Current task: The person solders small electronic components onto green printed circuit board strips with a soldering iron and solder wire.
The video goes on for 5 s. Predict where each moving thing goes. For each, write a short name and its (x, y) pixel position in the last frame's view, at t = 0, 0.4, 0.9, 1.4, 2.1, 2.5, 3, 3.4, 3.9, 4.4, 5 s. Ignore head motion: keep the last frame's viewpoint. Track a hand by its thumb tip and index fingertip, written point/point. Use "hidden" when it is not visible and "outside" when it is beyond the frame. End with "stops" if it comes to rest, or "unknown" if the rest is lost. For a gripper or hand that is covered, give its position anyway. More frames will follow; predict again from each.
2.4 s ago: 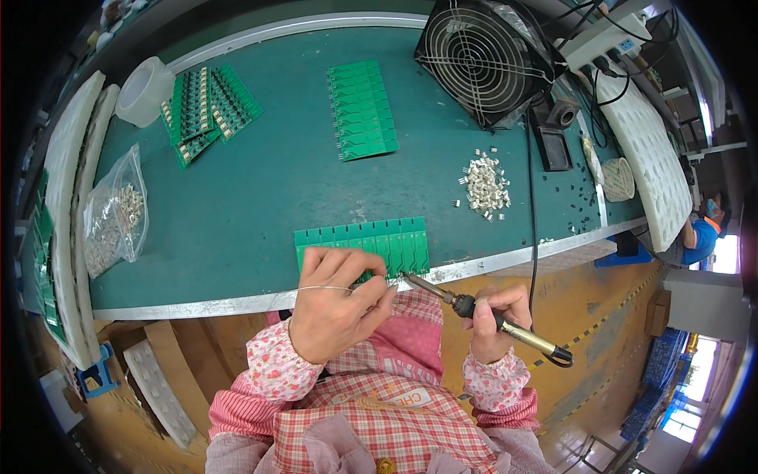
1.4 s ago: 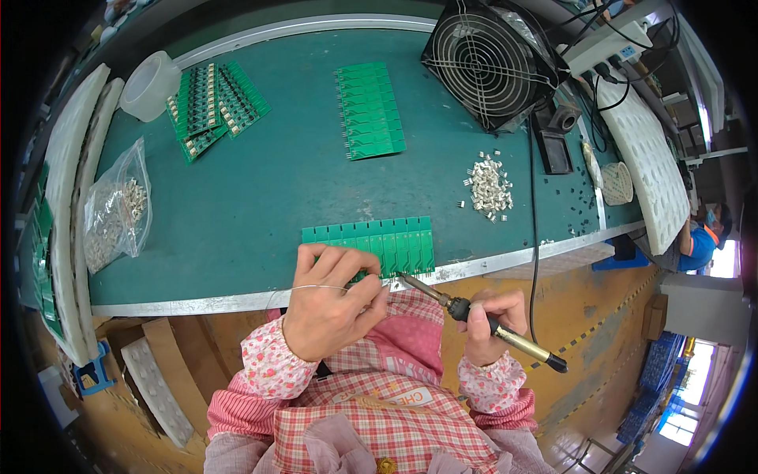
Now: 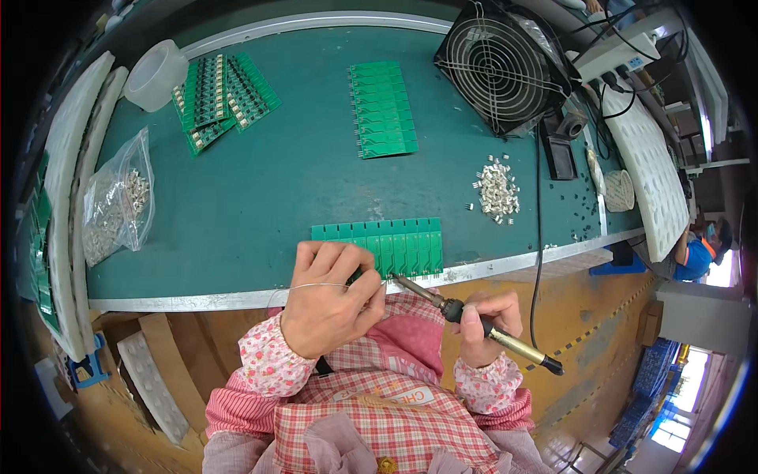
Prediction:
soldering iron: (469, 319) (469, 321) (469, 320) (462, 320) (455, 325) (436, 323) (451, 318) (452, 324) (450, 323) (452, 324) (440, 322)
thin solder wire: (320, 284) (319, 285) (318, 287) (309, 286) (312, 284) (317, 329) (261, 310) (284, 297) stops
left hand: (371, 290)/(367, 287) (371, 289)/(366, 286) (371, 289)/(367, 288) (360, 292)/(355, 288) (361, 287)/(359, 287) (365, 332)/(362, 324) (321, 306)/(308, 309) (335, 300)/(321, 308) (337, 299)/(323, 308) (332, 300)/(320, 308) (330, 300)/(317, 310)
right hand: (461, 309)/(476, 309) (461, 312)/(476, 311) (461, 311)/(476, 309) (452, 312)/(467, 308) (445, 316)/(461, 315) (411, 333)/(414, 318) (431, 317)/(460, 304) (441, 319)/(461, 309) (437, 317)/(456, 310) (439, 320)/(457, 314) (429, 315)/(444, 308)

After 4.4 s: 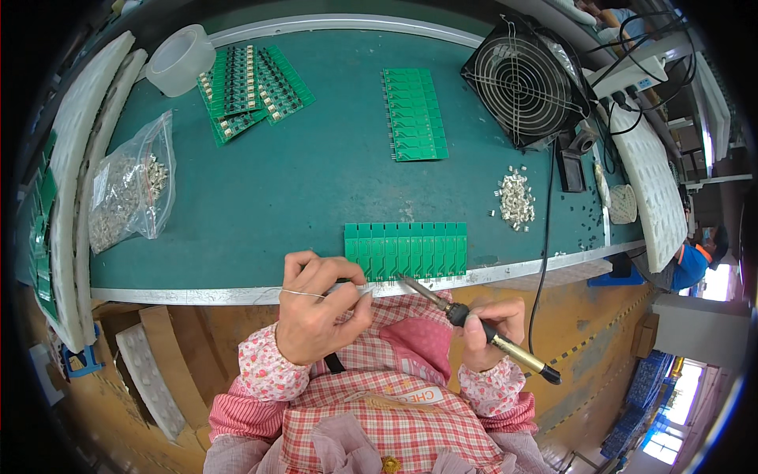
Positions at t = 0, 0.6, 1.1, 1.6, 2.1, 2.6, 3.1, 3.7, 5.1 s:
soldering iron: (473, 324) (461, 321) (460, 322) (467, 318) (451, 320) (448, 323) (447, 323) (438, 323) (530, 302)
thin solder wire: (308, 294) (308, 295) (308, 297) (301, 298) (301, 297) (302, 297) (298, 295) (297, 295) (342, 166)
green circuit board strip: (405, 250) (405, 250) (405, 250) (405, 250) (405, 250) (405, 250) (405, 250) (405, 250) (421, 244)
left hand: (359, 298)/(348, 305) (357, 297)/(344, 307) (357, 297)/(344, 307) (353, 297)/(342, 306) (352, 298)/(340, 310) (351, 298)/(338, 309) (344, 299)/(333, 308) (344, 296)/(331, 305) (365, 218)/(353, 208)
right hand: (461, 319)/(477, 314) (451, 314)/(465, 308) (449, 315)/(465, 309) (457, 313)/(473, 306) (441, 313)/(455, 308) (436, 317)/(454, 311) (437, 316)/(452, 308) (426, 316)/(443, 310) (513, 285)/(517, 275)

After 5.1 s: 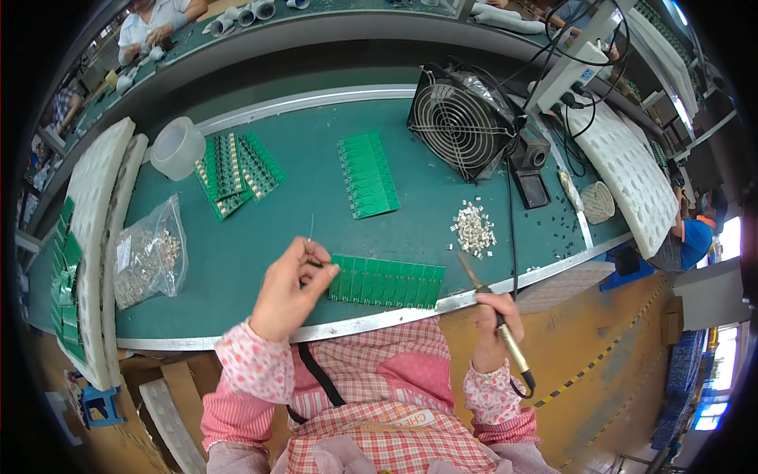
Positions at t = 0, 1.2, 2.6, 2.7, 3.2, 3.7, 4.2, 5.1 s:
soldering iron: (496, 318) (582, 237) (557, 172) stops
thin solder wire: (311, 230) hidden hidden hidden hidden (347, 196) (348, 198) (353, 200)
green circuit board strip: (385, 283) (343, 164) stops
green circuit board strip: (224, 167) (216, 165) (334, 210) (337, 217) (355, 239) (344, 257) stops
left hand: (335, 269)/(326, 262) (232, 159)/(203, 144) (331, 216)/(334, 187) (343, 223)/(345, 191) (368, 250)/(364, 207) (364, 231)/(356, 226) (367, 237)/(358, 227) (368, 242)/(360, 227)
right hand: (479, 306)/(482, 297) (579, 224)/(581, 223) (455, 259)/(455, 245) (450, 262)/(451, 249) (397, 210)/(395, 205) (378, 212)/(375, 213) (380, 214)/(377, 218) (436, 216)/(449, 200)

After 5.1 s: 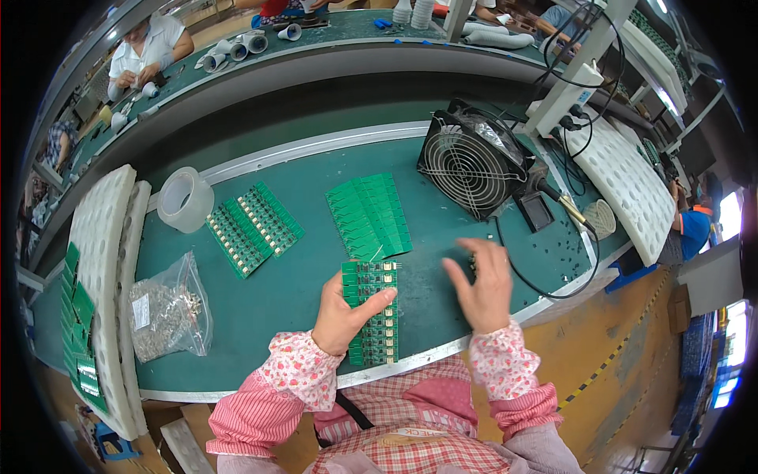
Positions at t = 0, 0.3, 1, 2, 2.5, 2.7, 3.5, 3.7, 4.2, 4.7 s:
right hand: (454, 261)/(466, 244) (469, 271)/(472, 262) (454, 279)/(458, 272) (421, 289)/(420, 280) (406, 281)/(399, 282) (406, 280)/(400, 280) (405, 283)/(404, 281) (432, 270)/(438, 262) (467, 281)/(470, 275) (415, 293)/(412, 290)

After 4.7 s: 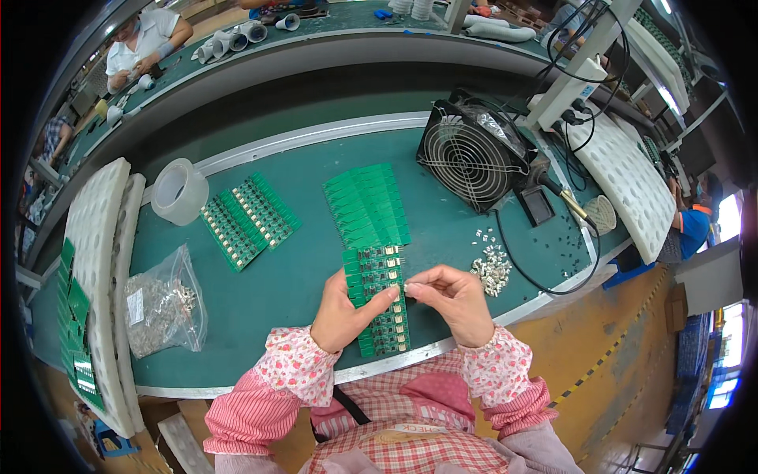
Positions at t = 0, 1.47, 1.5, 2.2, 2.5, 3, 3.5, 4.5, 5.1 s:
green circuit board strip: (377, 301) (380, 306) (381, 305) (375, 291) (369, 282) (365, 286) (375, 286) (380, 288) (371, 278)
left hand: (395, 292)/(389, 275) (398, 300)/(395, 276) (398, 300)/(395, 276) (391, 294)/(379, 264) (381, 283)/(377, 266) (376, 287)/(372, 269) (393, 292)/(391, 276) (404, 306)/(401, 280) (391, 291)/(384, 268)
right hand: (414, 287)/(411, 284) (412, 282)/(411, 281) (412, 282)/(412, 282) (436, 274)/(445, 261) (487, 246)/(492, 239) (435, 270)/(445, 262) (423, 285)/(419, 281) (414, 272)/(412, 267) (469, 249)/(474, 248)

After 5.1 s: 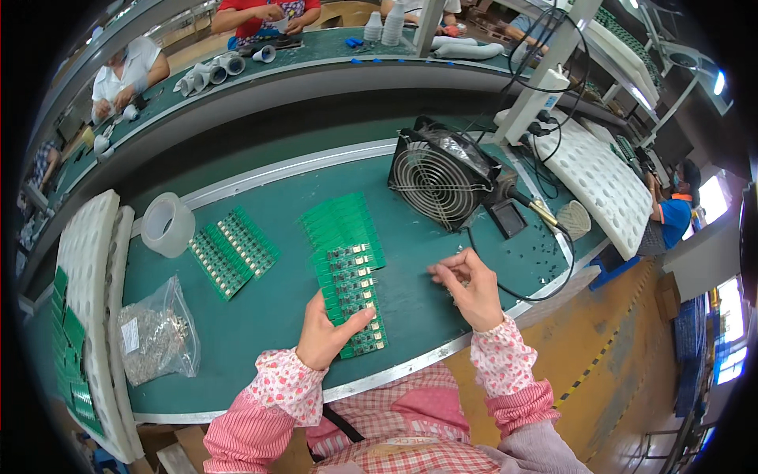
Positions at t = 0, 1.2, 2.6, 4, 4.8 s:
right hand: (441, 267)/(446, 265) (396, 293)/(391, 292) (463, 257)/(465, 253) (387, 309)/(383, 307) (403, 302)/(399, 297)

